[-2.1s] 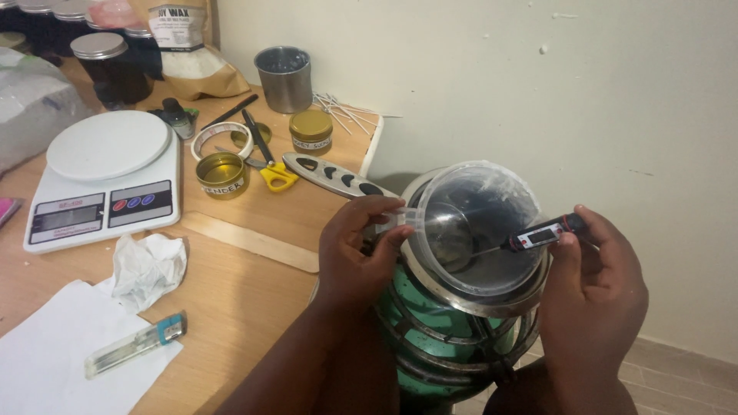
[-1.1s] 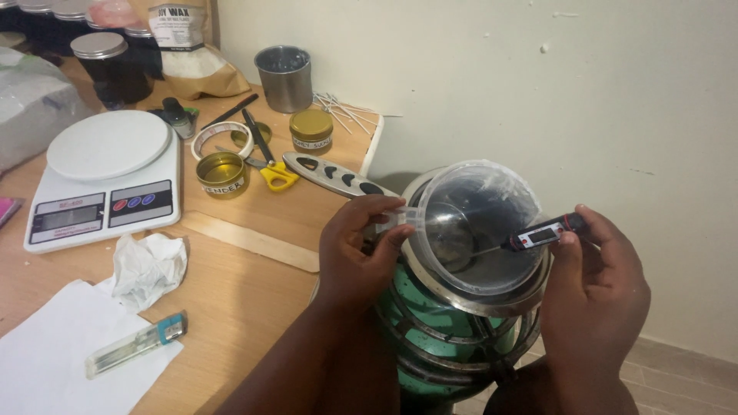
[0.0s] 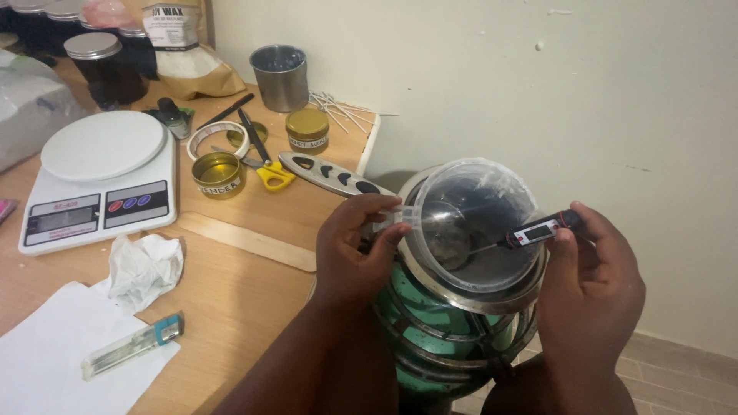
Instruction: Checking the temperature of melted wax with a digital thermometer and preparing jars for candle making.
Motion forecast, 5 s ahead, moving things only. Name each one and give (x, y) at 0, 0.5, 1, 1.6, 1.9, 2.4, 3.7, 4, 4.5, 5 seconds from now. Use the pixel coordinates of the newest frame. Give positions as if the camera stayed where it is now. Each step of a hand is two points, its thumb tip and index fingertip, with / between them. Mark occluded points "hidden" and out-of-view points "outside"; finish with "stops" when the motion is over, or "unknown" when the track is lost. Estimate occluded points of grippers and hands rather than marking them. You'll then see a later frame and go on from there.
clear plastic measuring jug: (474, 225) (475, 225) (475, 226) (475, 225) (475, 225) (473, 223) (502, 185) (473, 121) (199, 33) (151, 79)
black digital probe thermometer: (533, 233) (534, 232) (532, 233) (532, 233) (532, 233) (531, 232) (580, 193) (555, 100) outside (194, 28)
crumpled white tissue: (145, 269) (145, 269) (145, 269) (145, 269) (145, 269) (145, 269) (145, 269) (145, 269) (145, 269) (170, 257)
left hand: (409, 227)/(396, 200) (407, 228)/(397, 201) (407, 226)/(396, 200) (408, 227)/(396, 200) (407, 227)/(397, 201) (410, 227)/(396, 195) (422, 163)/(432, 162) (367, 102)/(376, 100) outside/(96, 26) (2, 53)/(40, 78)
right hand: (565, 231)/(577, 208) (565, 232)/(577, 209) (565, 234)/(576, 209) (565, 233)/(576, 209) (565, 232)/(576, 207) (564, 232)/(576, 209) outside/(732, 256) (652, 325)/(657, 305) (170, 328)/(172, 319) (194, 246)/(200, 256)

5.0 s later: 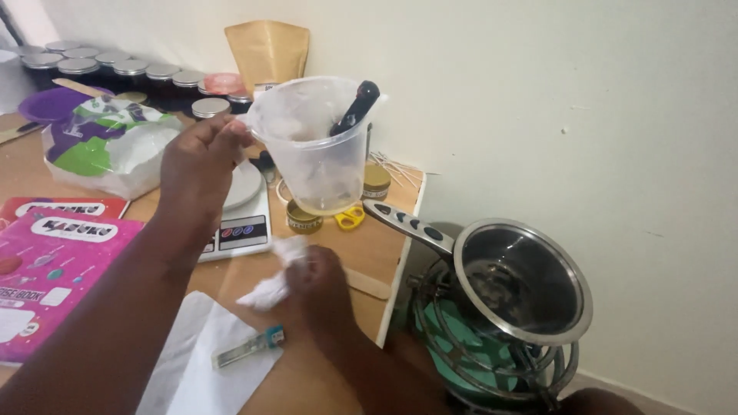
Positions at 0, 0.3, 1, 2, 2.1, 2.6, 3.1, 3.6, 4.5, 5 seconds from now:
clear plastic measuring jug: (316, 143) (308, 156) (285, 194) (278, 208) (273, 200) (236, 210) (244, 222) (206, 199) (230, 188) (237, 164)
black digital probe thermometer: (352, 113) (344, 122) (332, 146) (319, 167) (314, 163) (291, 182) (300, 203) (449, 198) (278, 283) (283, 285)
crumpled white tissue: (277, 274) (329, 222) (297, 256) (305, 274) (300, 266) (318, 253) (197, 283) stops
left hand: (238, 124)/(250, 139) (231, 129)/(243, 132) (195, 160)/(221, 167) (183, 172)/(215, 182) (182, 167)/(209, 170) (150, 170)/(175, 176) (163, 178)/(178, 183) (110, 180)/(129, 182) (141, 169)/(155, 173) (180, 119)/(185, 116)
right hand: (302, 266)/(305, 275) (353, 219)/(348, 207) (310, 224)/(276, 223) (316, 219)/(276, 225) (299, 225)/(264, 239) (331, 227)/(314, 240) (319, 195)/(322, 180) (494, 183)/(480, 194) (295, 272)/(296, 267) (310, 255)/(309, 263)

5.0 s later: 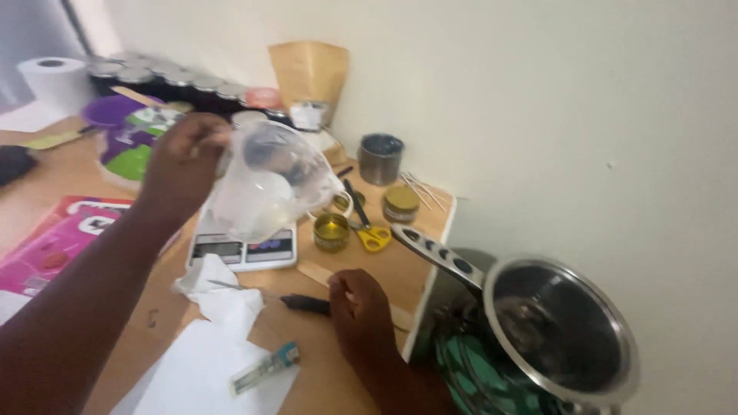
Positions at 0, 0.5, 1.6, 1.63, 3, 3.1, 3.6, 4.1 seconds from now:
clear plastic measuring jug: (271, 182) (267, 167) (275, 177) (275, 177) (291, 178) (293, 177) (300, 180) (309, 179)
left hand: (222, 136)/(227, 133) (241, 116)/(244, 111) (270, 133)/(268, 126) (271, 134)/(270, 126) (314, 139)/(313, 132) (320, 143)/(318, 130) (334, 146)/(328, 137) (342, 144)/(334, 136)
right hand: (335, 279)/(333, 286) (338, 242)/(372, 218) (321, 244)/(354, 208) (320, 244)/(354, 208) (319, 244)/(352, 212) stops

